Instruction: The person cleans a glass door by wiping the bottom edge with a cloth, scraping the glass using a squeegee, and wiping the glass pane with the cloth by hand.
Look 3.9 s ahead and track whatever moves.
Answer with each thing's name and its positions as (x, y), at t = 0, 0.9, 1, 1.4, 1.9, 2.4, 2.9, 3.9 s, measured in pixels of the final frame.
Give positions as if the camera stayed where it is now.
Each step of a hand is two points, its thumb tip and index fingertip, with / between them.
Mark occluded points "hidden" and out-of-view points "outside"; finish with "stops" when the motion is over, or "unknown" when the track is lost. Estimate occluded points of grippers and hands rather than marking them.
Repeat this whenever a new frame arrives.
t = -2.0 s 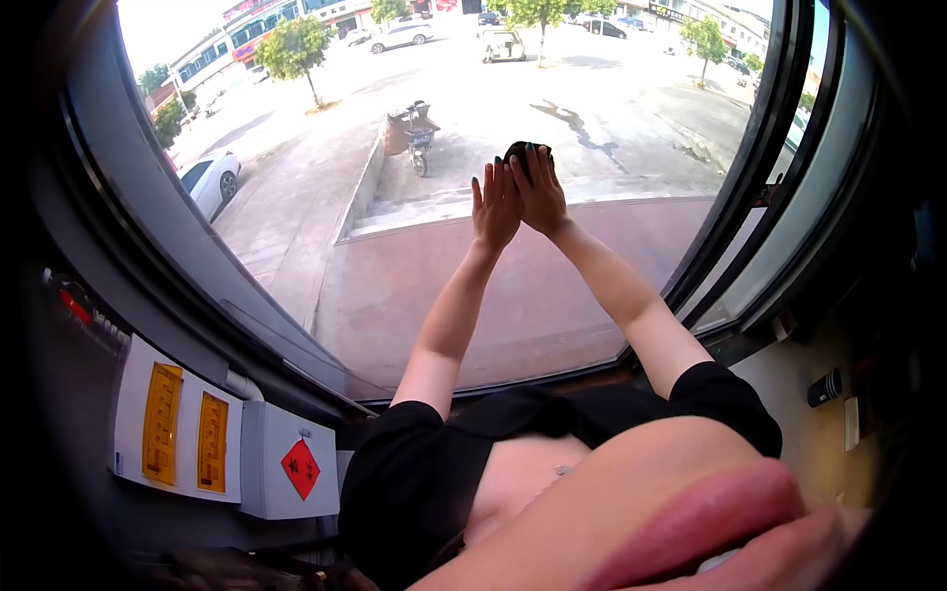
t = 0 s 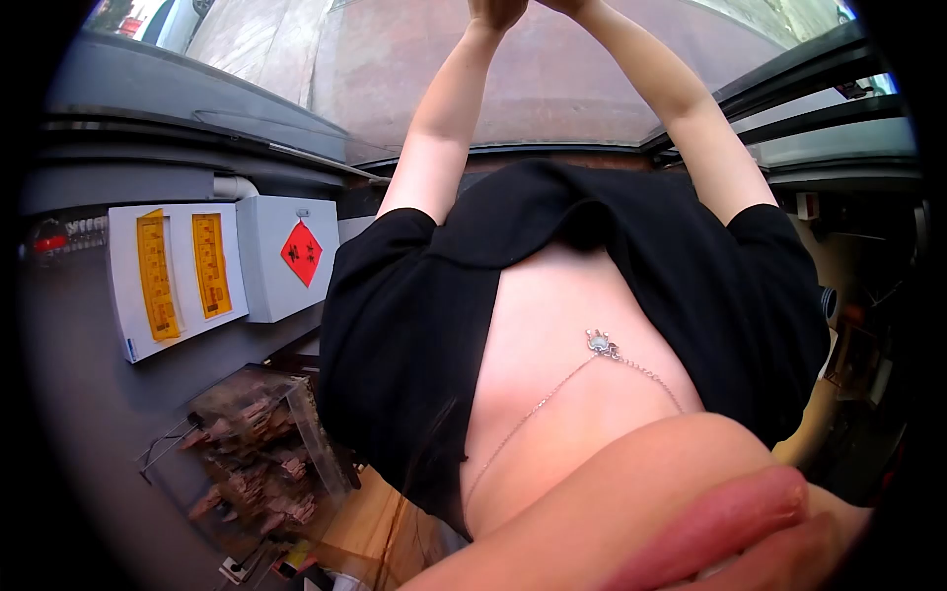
left hand: outside outside outside (494, 17)/outside outside unknown
right hand: outside outside outside outside outside (510, 3)/outside outside (622, 8)/outside

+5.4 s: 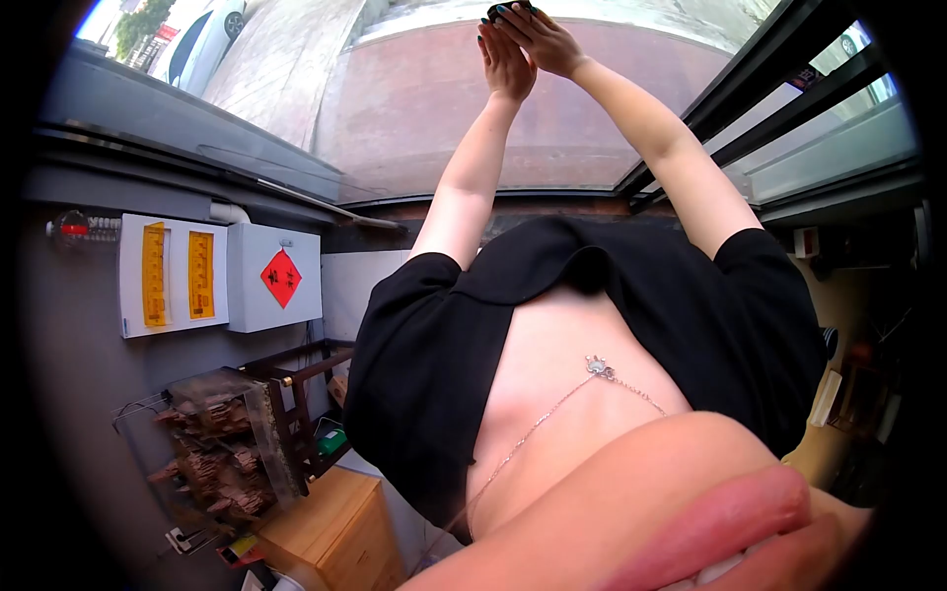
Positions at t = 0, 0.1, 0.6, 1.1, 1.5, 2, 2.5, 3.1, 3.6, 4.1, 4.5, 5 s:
dark cleaning cloth: (507, 10) (527, 10) (676, 22) (601, 10) (553, 7) (686, 32) hidden hidden hidden hidden hidden hidden
left hand: (532, 52)/(501, 25) (550, 52)/(519, 23) (676, 66)/(667, 33) (600, 48)/(582, 20) unknown
right hand: (526, 40)/(505, 20) (546, 39)/(524, 20) unknown

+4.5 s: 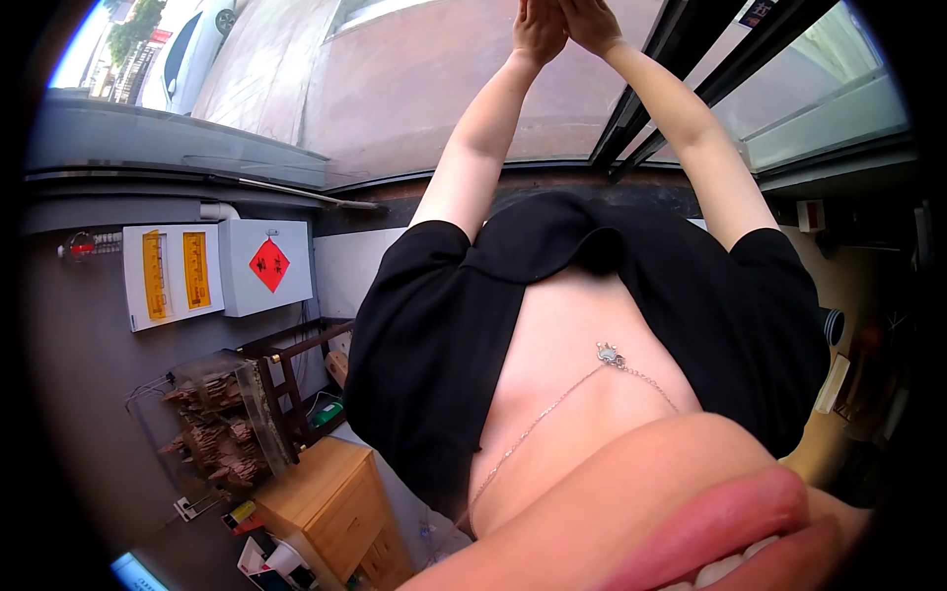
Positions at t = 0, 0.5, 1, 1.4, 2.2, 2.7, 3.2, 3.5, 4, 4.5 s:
left hand: (563, 17)/outside (361, 61)/(325, 44) (385, 52)/(352, 34) (447, 42)/(416, 17) unknown
right hand: (565, 4)/outside (342, 50)/(314, 41) (368, 40)/(345, 34) (435, 28)/(415, 14) unknown

